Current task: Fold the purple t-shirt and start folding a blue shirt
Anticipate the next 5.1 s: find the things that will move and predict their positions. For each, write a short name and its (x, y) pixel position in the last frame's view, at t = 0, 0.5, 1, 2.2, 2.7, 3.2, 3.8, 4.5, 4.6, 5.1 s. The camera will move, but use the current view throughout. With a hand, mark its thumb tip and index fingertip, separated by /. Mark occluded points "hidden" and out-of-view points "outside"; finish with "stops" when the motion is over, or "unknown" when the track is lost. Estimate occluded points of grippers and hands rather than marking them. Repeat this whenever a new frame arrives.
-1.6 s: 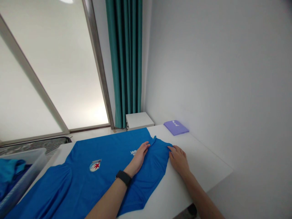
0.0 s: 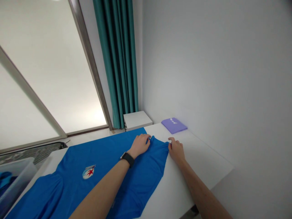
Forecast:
left hand: (150, 141)/(152, 138) (154, 138)/(154, 137) (153, 133)/(152, 135) (137, 141)/(140, 142) (138, 141)/(140, 142) (142, 147)/(143, 145) (140, 151)/(143, 149) (140, 153)/(137, 154) (141, 153)/(138, 153) (139, 142)/(135, 145)
right hand: (171, 144)/(168, 140) (171, 144)/(167, 140) (171, 144)/(168, 140) (170, 144)/(167, 141) (146, 139)/(144, 137) (150, 147)/(148, 147) (159, 168)/(158, 164) (160, 169)/(160, 170) (160, 169)/(161, 171) (161, 170)/(160, 173)

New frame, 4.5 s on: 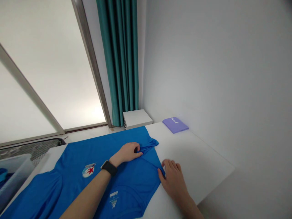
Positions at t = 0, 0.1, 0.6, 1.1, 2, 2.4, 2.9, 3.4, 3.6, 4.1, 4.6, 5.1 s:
left hand: (142, 152)/(138, 153) (142, 152)/(139, 152) (140, 141)/(136, 144) (131, 152)/(133, 148) (132, 154)/(133, 150) (131, 154)/(133, 151) (132, 153)/(132, 148) (134, 144)/(134, 143) (141, 137)/(143, 135) (143, 137)/(144, 136) (145, 136)/(144, 138) (143, 135)/(144, 133)
right hand: (162, 168)/(162, 169) (162, 168)/(163, 170) (163, 170)/(162, 172) (161, 174)/(158, 177) (150, 142)/(141, 142) (146, 139)/(143, 138) (146, 138)/(144, 135) (147, 137)/(145, 136) (147, 137)/(145, 136) (147, 138)/(144, 136) (153, 137)/(148, 137) (149, 137)/(147, 136)

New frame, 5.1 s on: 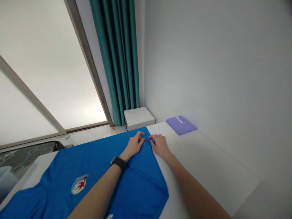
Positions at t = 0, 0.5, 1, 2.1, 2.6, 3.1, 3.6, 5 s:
left hand: (144, 139)/(145, 135) (143, 143)/(144, 138) (155, 189)/(154, 182) (131, 162)/(130, 164) (125, 162)/(128, 158) (124, 163)/(127, 160) (122, 164)/(124, 165) (151, 157)/(151, 146)

